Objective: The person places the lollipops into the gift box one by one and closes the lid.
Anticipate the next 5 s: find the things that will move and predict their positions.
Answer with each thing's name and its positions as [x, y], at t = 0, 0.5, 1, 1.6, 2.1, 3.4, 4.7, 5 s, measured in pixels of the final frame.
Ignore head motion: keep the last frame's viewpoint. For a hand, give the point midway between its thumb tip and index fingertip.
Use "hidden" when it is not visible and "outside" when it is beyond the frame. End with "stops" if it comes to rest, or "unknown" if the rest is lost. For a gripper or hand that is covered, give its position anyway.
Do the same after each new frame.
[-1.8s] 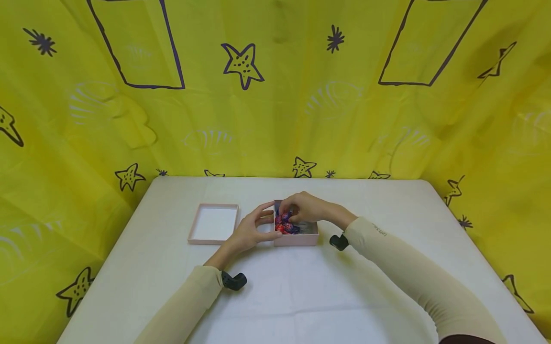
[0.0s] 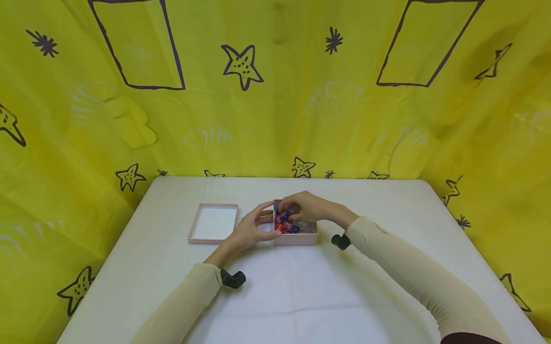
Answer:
pink square gift box lid: [214, 224] [214, 224] [214, 224] [214, 224] [214, 224] [215, 224] [213, 222] [216, 210]
left hand: [281, 218] [281, 216] [278, 214] [252, 201] [222, 199] [200, 216] [199, 216] [199, 203]
right hand: [288, 217] [289, 213] [290, 210] [272, 205] [251, 204] [235, 214] [238, 217] [242, 204]

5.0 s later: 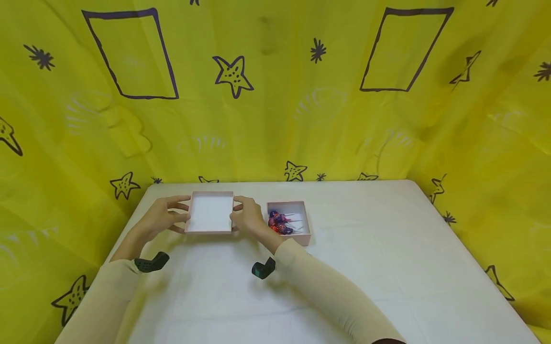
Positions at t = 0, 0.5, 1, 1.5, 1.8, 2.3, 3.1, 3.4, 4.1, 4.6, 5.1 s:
pink square gift box lid: [210, 213] [218, 192] [222, 187] [223, 189] [225, 194] [234, 194] [270, 203] [280, 207] [287, 214] stops
left hand: [194, 208] [199, 187] [202, 188] [202, 189] [207, 195] [216, 202] [252, 217] [263, 219] [271, 227] stops
right hand: [236, 207] [240, 186] [246, 181] [246, 180] [248, 188] [258, 195] [296, 209] [306, 214] [313, 224] stops

